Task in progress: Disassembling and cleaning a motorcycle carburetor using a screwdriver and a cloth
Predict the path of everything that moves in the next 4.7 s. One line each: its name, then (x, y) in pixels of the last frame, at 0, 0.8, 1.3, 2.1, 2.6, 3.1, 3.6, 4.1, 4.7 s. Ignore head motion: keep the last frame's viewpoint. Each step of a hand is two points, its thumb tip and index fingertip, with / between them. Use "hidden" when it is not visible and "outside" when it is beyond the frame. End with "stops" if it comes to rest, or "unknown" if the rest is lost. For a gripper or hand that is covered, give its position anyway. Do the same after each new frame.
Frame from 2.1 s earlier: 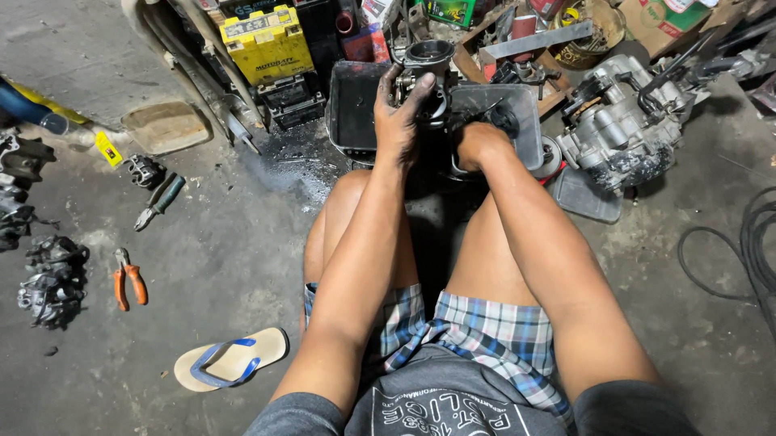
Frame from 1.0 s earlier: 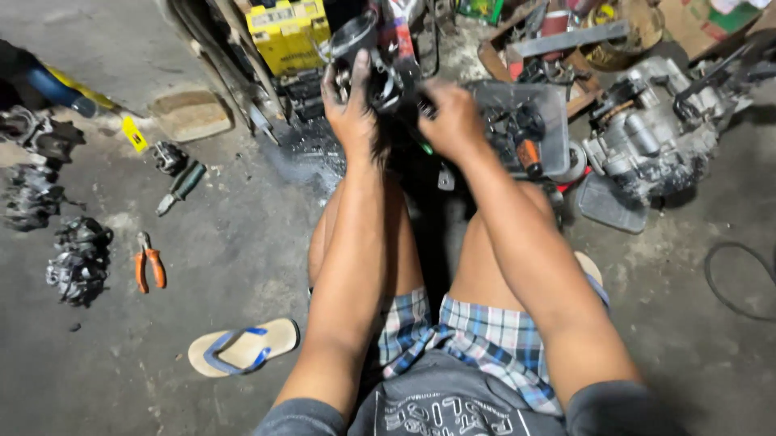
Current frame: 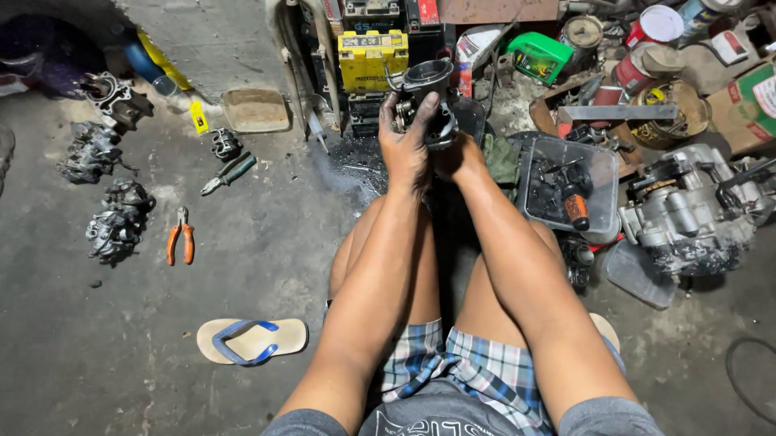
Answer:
metal carburetor body: (424, 103) (431, 99) (433, 100) (506, 116) (513, 129) (503, 129) (502, 135) (496, 132) (494, 127)
long coil spring: hidden hidden hidden (608, 140) (613, 112) (591, 110) (576, 103) (546, 106) (519, 117)
left hand: (433, 98)/(400, 88) (439, 95)/(406, 85) (441, 97)/(410, 87) (517, 140)/(480, 95) (523, 158)/(490, 97) (513, 159)/(479, 101) (512, 165)/(479, 104) (511, 163)/(476, 105) (513, 158)/(477, 100)
right hand: (432, 141)/(438, 136) (435, 148)/(440, 145) (445, 153)/(449, 150) (589, 126)/(607, 122) (599, 112)/(641, 89) (567, 112)/(620, 85) (553, 113)/(595, 75) (525, 125)/(550, 84) (527, 122)/(531, 101)

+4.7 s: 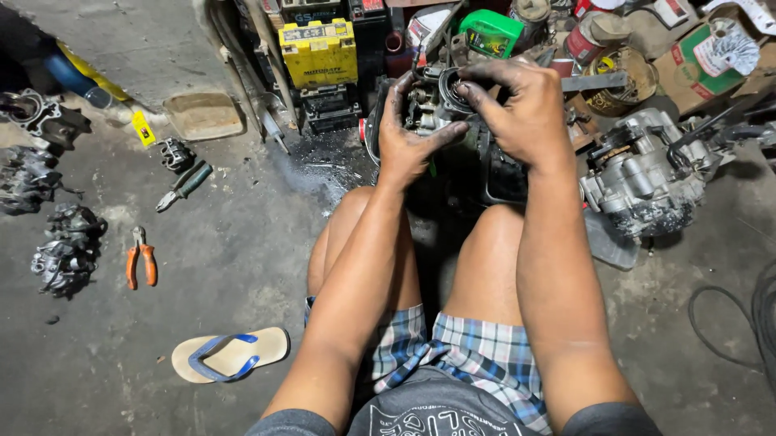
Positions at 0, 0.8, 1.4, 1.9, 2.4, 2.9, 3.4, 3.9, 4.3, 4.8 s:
long coil spring: (460, 87) (455, 83) (460, 84) (454, 64) (467, 88) hidden hidden hidden hidden hidden
round black carburetor cap: (531, 148) (531, 148) hidden hidden (553, 56) (475, 61) (466, 72) (464, 81) (469, 85) (477, 87)
right hand: (467, 92)/(468, 70) (577, 32)/(572, 31) (528, 153)/(556, 149) (547, 144)/(574, 146) (569, 73)/(576, 19) (493, 70)/(491, 35) (469, 94)/(474, 56) (470, 97)/(469, 68) (475, 101)/(473, 71) (468, 108)/(479, 74)

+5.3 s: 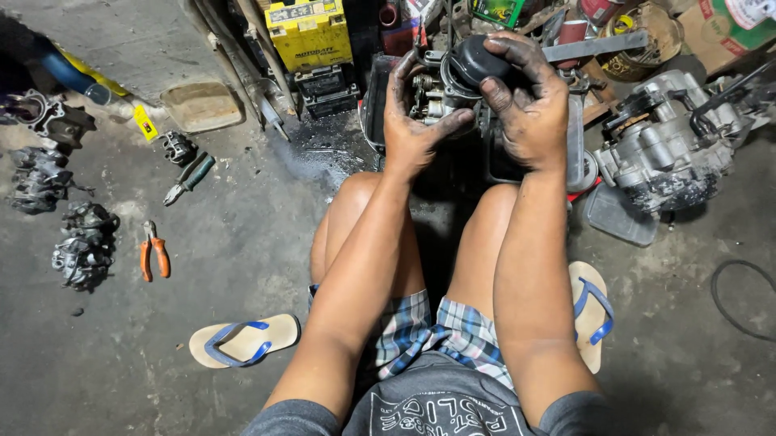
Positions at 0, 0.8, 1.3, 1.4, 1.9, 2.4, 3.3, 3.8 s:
metal carburetor body: (441, 92) (437, 101) (430, 101) (424, 96) (426, 101) (421, 98) (430, 99) (421, 91)
round black carburetor cap: (480, 63) (461, 72) (447, 73) (445, 74) (446, 76) (447, 83) (446, 71) (438, 75)
left hand: (469, 118)/(417, 56) (452, 111)/(425, 63) (443, 105)/(414, 69) (436, 94)/(407, 66) (430, 93)/(406, 55) (437, 105)/(410, 51) (428, 85)/(424, 76) (429, 93)/(410, 73)
right hand: (479, 86)/(488, 49) (470, 86)/(461, 59) (458, 86)/(447, 60) (445, 93)/(440, 61) (432, 112)/(442, 64) (431, 124)/(444, 77) (435, 111)/(444, 65) (440, 113)/(451, 46)

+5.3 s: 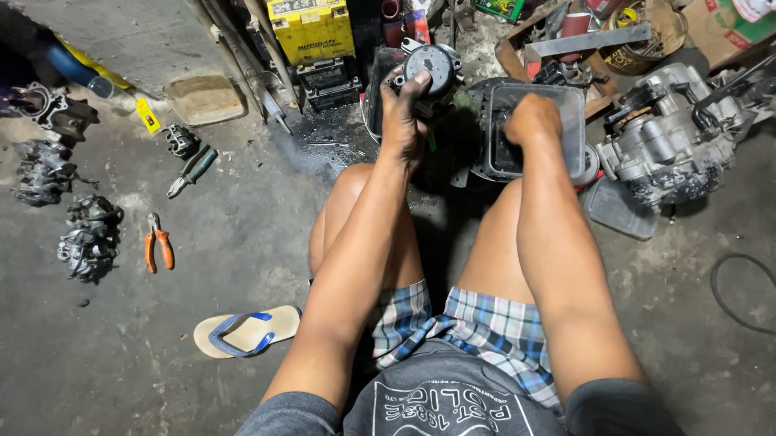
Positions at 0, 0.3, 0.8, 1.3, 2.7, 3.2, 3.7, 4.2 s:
small metal screw: hidden hidden hidden hidden hidden hidden (505, 85) (476, 71)
left hand: (419, 81)/(408, 65) (415, 80)/(407, 64) (427, 71)/(406, 67) (429, 71)/(408, 67) (430, 74)/(410, 72) (421, 69)/(401, 67) (432, 85)/(415, 70) (436, 85)/(404, 64)
right hand: (517, 132)/(528, 122) (508, 120)/(522, 112) (496, 115)/(522, 106) (497, 121)/(512, 117) (534, 161)/(553, 136) (531, 135)/(538, 114) (512, 89)/(509, 79) (484, 80)/(490, 66)

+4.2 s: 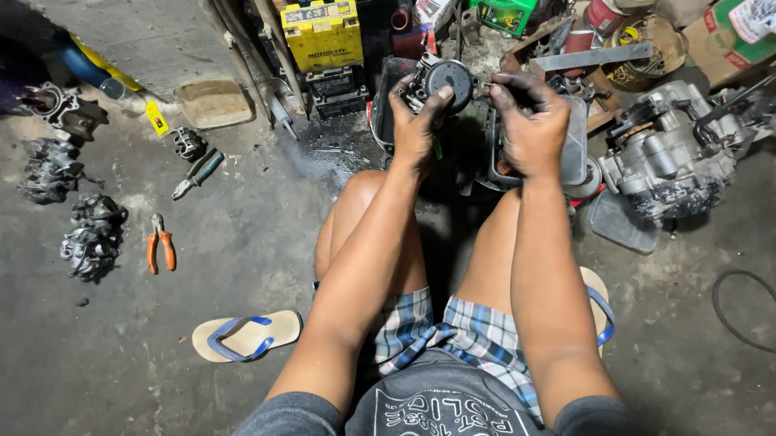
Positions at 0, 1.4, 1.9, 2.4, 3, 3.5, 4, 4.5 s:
small metal screw: (485, 85) (472, 85) (470, 85) (469, 87) (470, 87) (471, 83) (471, 82) hidden
right hand: (492, 94)/(499, 80) (480, 93)/(476, 76) (476, 88)/(475, 80) (478, 90)/(474, 81) (481, 91)/(475, 83) (477, 93)/(481, 74) (479, 93)/(472, 67) (510, 80)/(512, 53)

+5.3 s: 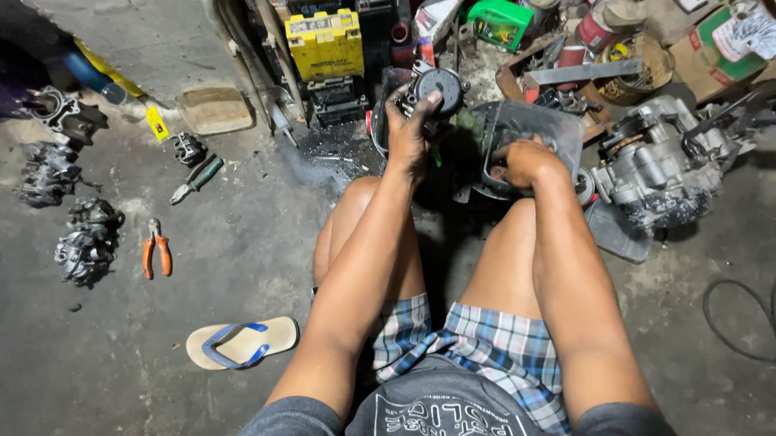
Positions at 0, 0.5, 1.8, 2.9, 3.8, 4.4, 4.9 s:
metal carburetor body: (427, 99) (426, 95) (412, 95) (402, 90) stops
orange and black screwdriver: (500, 171) (511, 146) (539, 66) (539, 101) (552, 94) (550, 100) (544, 102)
left hand: (435, 91)/(407, 87) (435, 89)/(407, 86) (444, 105)/(390, 86) (442, 102)/(368, 78) stops
right hand: (503, 173)/(497, 159) (516, 154)/(520, 125) (538, 78)/(577, 34) (548, 93)/(563, 104) (547, 93)/(575, 79) (544, 97)/(570, 90) (560, 93)/(565, 95)

